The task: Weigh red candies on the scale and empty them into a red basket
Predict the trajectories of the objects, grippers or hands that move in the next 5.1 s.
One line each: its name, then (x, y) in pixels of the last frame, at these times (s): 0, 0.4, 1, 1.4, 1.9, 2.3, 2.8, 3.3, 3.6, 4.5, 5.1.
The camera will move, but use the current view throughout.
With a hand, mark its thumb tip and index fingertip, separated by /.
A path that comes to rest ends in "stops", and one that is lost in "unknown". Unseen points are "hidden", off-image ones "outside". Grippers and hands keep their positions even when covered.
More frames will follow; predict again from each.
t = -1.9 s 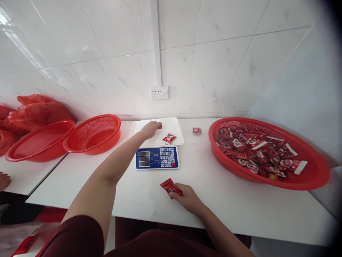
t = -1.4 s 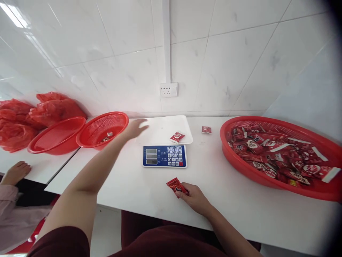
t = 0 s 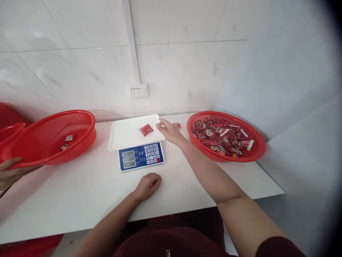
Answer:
orange-red candy packet: hidden hidden hidden hidden hidden (153, 168) (136, 136) (126, 136) stops
red candy packet with black label: hidden hidden hidden hidden (169, 168) (148, 179) (147, 183) (150, 186) (152, 187) (143, 174) (135, 135)
dark red candy packet: hidden hidden hidden hidden hidden hidden hidden hidden hidden (164, 157) (167, 164)
dark red candy packet: hidden hidden hidden hidden hidden hidden hidden hidden hidden (171, 164) (174, 172)
left hand: (160, 180)/(162, 181) (159, 176)/(161, 179) (159, 176)/(160, 179) (159, 176)/(160, 179) (156, 163)/(158, 154) (144, 164)/(151, 167) (144, 169)/(151, 168) (148, 171)/(155, 174) (151, 175)/(158, 183) (140, 177)/(141, 170) (152, 163)/(151, 154)
right hand: (157, 124)/(158, 119) (198, 137)/(198, 130) (205, 134)/(204, 135) (213, 123)/(214, 123) (168, 157)/(164, 156) (153, 162)/(148, 158) (147, 129)/(148, 121) (148, 131)/(147, 122) (147, 136)/(142, 128) (160, 155)/(160, 156) (166, 162)/(163, 165)

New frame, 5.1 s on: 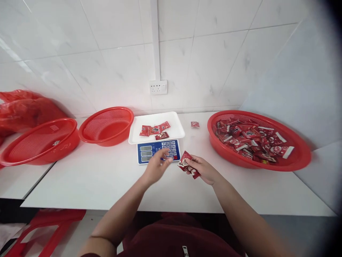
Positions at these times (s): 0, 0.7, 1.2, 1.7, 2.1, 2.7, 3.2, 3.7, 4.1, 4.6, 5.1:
small red candy packet: (195, 124) (195, 124) (194, 124) (193, 135) (174, 113) (152, 124) stops
dark red candy packet: (185, 161) (179, 161) (178, 165) (180, 168) (181, 175) (179, 176) (175, 176) (175, 176) (187, 163) (198, 142) (198, 142)
dark red candy packet: (193, 170) hidden hidden hidden hidden (191, 174) (182, 183) (182, 183) (190, 172) (197, 149) (197, 150)
left hand: (171, 158)/(170, 150) (175, 167)/(177, 170) (182, 181)/(186, 170) (184, 184)/(185, 171) (181, 181)/(185, 178) (177, 175)/(181, 173) (178, 177)/(179, 169) (177, 179)/(178, 171) (172, 174)/(173, 169) (165, 165)/(167, 165) (153, 125)/(149, 122)
right hand: (185, 159)/(182, 162) (191, 139)/(188, 141) (192, 128)/(192, 124) (192, 137)/(193, 136) (172, 119)/(174, 109) (187, 167)/(185, 162) (177, 171)/(172, 169) (177, 175)/(173, 169) (188, 159)/(184, 158) (203, 137)/(197, 137) (201, 139)/(197, 139)

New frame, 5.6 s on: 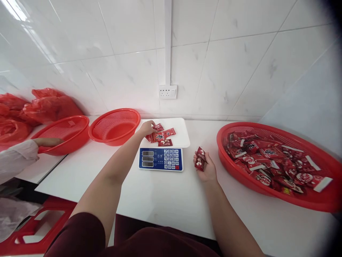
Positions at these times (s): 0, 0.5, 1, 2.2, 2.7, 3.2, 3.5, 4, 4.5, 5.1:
small red candy packet: (158, 127) (129, 112) (124, 128) stops
dark red candy packet: (165, 143) (165, 143) (165, 143) (165, 143) (164, 139) (112, 133) stops
red candy packet with black label: (158, 136) (158, 136) (158, 137) (111, 134) (111, 134) hidden hidden hidden hidden hidden
dark red candy packet: (201, 155) (200, 155) (200, 156) (200, 156) (199, 155) (204, 155) (193, 158) (184, 165) (155, 128) (151, 129)
dark red candy packet: (200, 163) (199, 164) (199, 164) (199, 165) (199, 165) (202, 163) (191, 167) (188, 175) (166, 134) (166, 134)
left hand: (157, 132)/(155, 127) (128, 115)/(128, 113) (167, 133)/(163, 130) (157, 132)/(156, 129) (163, 142)/(166, 138) (138, 129)/(139, 125) (186, 167)/(188, 161) (183, 165)/(185, 166) (159, 128)/(157, 123) (163, 161)/(164, 151)
right hand: (206, 153)/(200, 150) (205, 152)/(199, 152) (205, 152)/(200, 152) (204, 151)/(199, 153) (204, 152)/(199, 153) (210, 152)/(206, 151) (202, 158)/(197, 153) (186, 181)/(190, 167) (192, 176)/(191, 168) (221, 164)/(224, 154)

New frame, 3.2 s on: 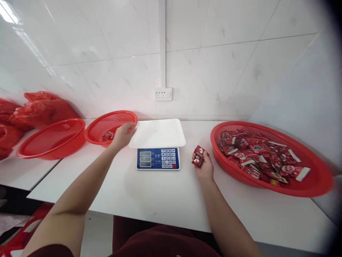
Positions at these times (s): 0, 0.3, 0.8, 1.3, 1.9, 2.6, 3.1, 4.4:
dark red candy packet: (199, 153) (188, 155) (180, 163) (152, 129) (148, 130) stops
dark red candy packet: (197, 161) (187, 165) (184, 172) (163, 135) stops
left hand: (136, 130)/(136, 126) (182, 164)/(184, 159) (180, 162)/(181, 163) (155, 128)/(153, 124) (161, 160)/(161, 150) (171, 181)/(172, 168) (172, 181)/(175, 176) (164, 168)/(169, 174)
right hand: (204, 150)/(201, 150) (197, 155)/(192, 150) (183, 178)/(186, 164) (188, 173)/(188, 166) (214, 160)/(217, 150) unknown

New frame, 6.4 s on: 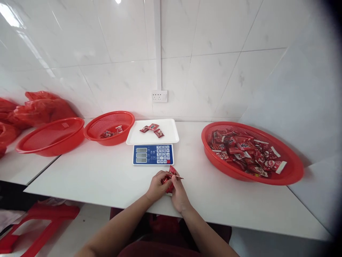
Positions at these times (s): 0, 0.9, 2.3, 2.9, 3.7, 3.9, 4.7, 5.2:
bunch of red candy packets: (170, 181) (175, 165) (166, 179) (166, 178) (178, 165) (180, 163) (174, 171) (174, 172)
dark red and cream candy packet: (175, 176) hidden (149, 141) (150, 135) (150, 135) (150, 135) hidden hidden
red candy packet with gold lettering: hidden hidden hidden hidden (174, 168) (173, 167) (148, 132) (151, 131)
left hand: (173, 180)/(173, 176) (174, 166)/(173, 158) (149, 139)/(147, 136) (162, 169)/(165, 164) (174, 167)/(172, 162) (172, 163)/(170, 161) (151, 134)/(150, 129) (151, 131)/(153, 127)
right hand: (175, 175)/(171, 166) (176, 163)/(170, 163) (166, 171)/(163, 172) (166, 170)/(163, 165) (184, 162)/(177, 158) (184, 160)/(173, 159) (175, 165)/(172, 165) (175, 166)/(172, 165)

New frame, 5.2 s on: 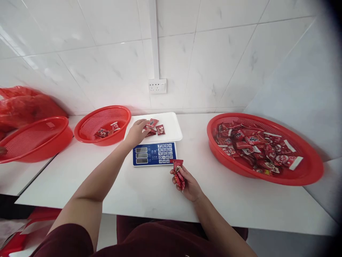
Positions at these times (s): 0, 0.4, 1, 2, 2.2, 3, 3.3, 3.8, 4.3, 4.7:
bunch of red candy packets: (179, 175) (173, 180) (170, 184) (175, 177) (178, 183) (172, 186) (172, 184) (170, 178) (176, 158) (193, 154)
left hand: (149, 130)/(151, 124) (170, 178)/(170, 171) (166, 174)/(169, 176) (162, 171)/(165, 169) (163, 171)/(165, 175) (169, 179)/(172, 171) (169, 176)/(174, 169) (167, 170)/(169, 162) (162, 157)/(163, 151) (147, 141)/(149, 139)
right hand: (179, 168)/(175, 167) (172, 176)/(169, 164) (169, 180)/(165, 167) (175, 177)/(177, 169) (177, 173)/(174, 174) (170, 176)/(166, 180) (173, 173)/(170, 178) (171, 169)/(168, 171) (178, 150)/(173, 149) (194, 146)/(190, 147)

